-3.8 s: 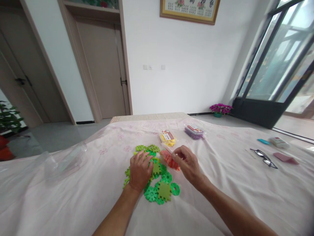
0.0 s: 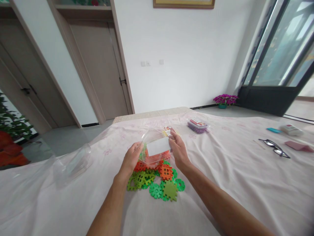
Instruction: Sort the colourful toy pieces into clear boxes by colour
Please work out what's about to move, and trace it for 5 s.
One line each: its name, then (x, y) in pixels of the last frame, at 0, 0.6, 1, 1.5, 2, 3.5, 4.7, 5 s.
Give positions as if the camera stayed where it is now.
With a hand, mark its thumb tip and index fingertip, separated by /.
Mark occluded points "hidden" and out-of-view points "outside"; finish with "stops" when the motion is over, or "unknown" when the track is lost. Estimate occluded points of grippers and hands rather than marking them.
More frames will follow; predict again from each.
pile of colourful toy pieces: (156, 176) (156, 176) (156, 176) (156, 176) (156, 176) (159, 160) (153, 170) (153, 170)
clear box for orange pieces: (156, 147) (133, 153) (80, 173) (57, 186) outside stops
clear box for purple pieces: (198, 125) (198, 125) (198, 125) (198, 125) (198, 125) (198, 125) (156, 145) (147, 145)
left hand: (142, 144)/(143, 144) (128, 151)/(130, 153) (75, 181)/(76, 185) unknown
right hand: (170, 138)/(169, 130) (173, 137)/(167, 138) (171, 144)/(169, 144) (172, 144)/(169, 144) (164, 149)/(161, 146) (191, 132)/(188, 128) (176, 142)/(171, 139) (167, 147)/(158, 142)

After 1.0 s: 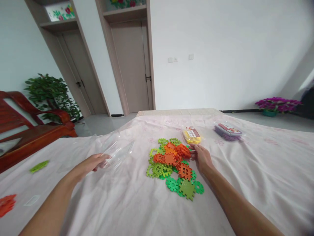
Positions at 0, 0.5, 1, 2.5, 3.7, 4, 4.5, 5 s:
pile of colourful toy pieces: (173, 166) (173, 166) (173, 166) (182, 157) (183, 161) stops
clear box for orange pieces: (117, 151) (107, 155) (86, 162) stops
clear box for purple pieces: (228, 132) (228, 132) (228, 132) (228, 132) (178, 143) (169, 142) (170, 143) (177, 141)
right hand: (193, 146)/(191, 145) (194, 146)/(191, 146) (184, 149)/(182, 145) (219, 138)/(216, 132) (201, 143)/(196, 140) (189, 148)/(180, 140) (174, 147)/(172, 140) (170, 145)/(176, 150)

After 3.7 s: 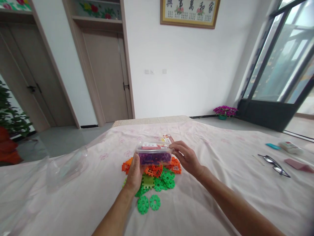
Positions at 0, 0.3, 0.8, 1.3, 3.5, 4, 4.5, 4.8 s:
clear box for purple pieces: (154, 153) (145, 153) (145, 155) (153, 152) (147, 151) (129, 149) (109, 146) (110, 146)
left hand: (138, 155)/(142, 148) (144, 159)/(133, 147) (149, 164)/(135, 150) (148, 164)/(147, 154) unknown
right hand: (174, 151)/(169, 148) (165, 156)/(156, 150) (150, 158)/(147, 152) (145, 158)/(151, 161) (164, 141)/(165, 147) (167, 142)/(163, 142) (175, 149)/(171, 149) (167, 154)/(166, 155)

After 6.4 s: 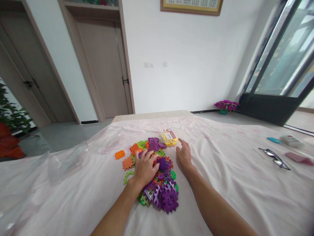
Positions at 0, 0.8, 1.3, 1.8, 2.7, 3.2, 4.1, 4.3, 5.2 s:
pile of colourful toy pieces: (156, 173) (151, 178) stops
clear box for yellow pieces: (169, 137) (170, 138) (159, 142) (140, 151) (141, 154) (144, 152) (143, 157) (141, 157) (148, 150)
left hand: (158, 164)/(160, 157) (147, 159)/(151, 156) (152, 152)/(144, 141) (145, 149)/(131, 137) (152, 158)/(138, 137) (153, 160)/(141, 138) (153, 163)/(151, 159) (153, 162)/(150, 165) (141, 146)/(139, 153)
right hand: (179, 147)/(178, 139) (176, 144)/(175, 143) (170, 139)/(170, 138) (157, 150)/(154, 147) (157, 147)/(152, 152) (156, 147)/(157, 150) (154, 151)/(154, 154) (153, 153)/(153, 155) (169, 141)/(170, 144)

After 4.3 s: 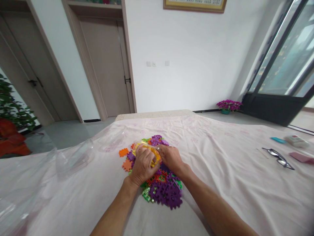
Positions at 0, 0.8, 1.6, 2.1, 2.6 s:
clear box for yellow pieces: (149, 153) (154, 147) (146, 140) (155, 148) (156, 149)
left hand: (157, 160)/(154, 162) (146, 143)/(144, 150) (129, 140)/(130, 148) (155, 153)/(152, 155) (159, 160)/(146, 144)
right hand: (157, 151)/(157, 153) (172, 140)/(173, 143) (175, 137)/(177, 135) (190, 130)/(188, 127) (169, 140)/(168, 138)

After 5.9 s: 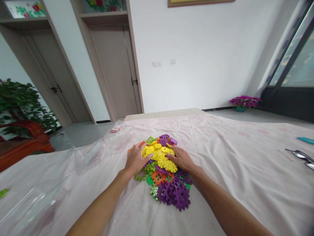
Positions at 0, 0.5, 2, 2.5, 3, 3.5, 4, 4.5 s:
pile of colourful toy pieces: (162, 168) (160, 177) (151, 171) (151, 171) (151, 171) (151, 171) (157, 168) (156, 169)
left hand: (151, 155)/(148, 147) (151, 153)/(151, 148) (139, 168)/(142, 166) (136, 169)/(140, 166) (135, 168)/(139, 167) (129, 164)/(133, 161) unknown
right hand: (168, 155)/(169, 146) (159, 156)/(158, 147) (202, 168)/(201, 168) (202, 168)/(201, 168) (201, 168)/(201, 168) (191, 185)/(188, 173) (166, 138)/(168, 133) (154, 144)/(154, 140)

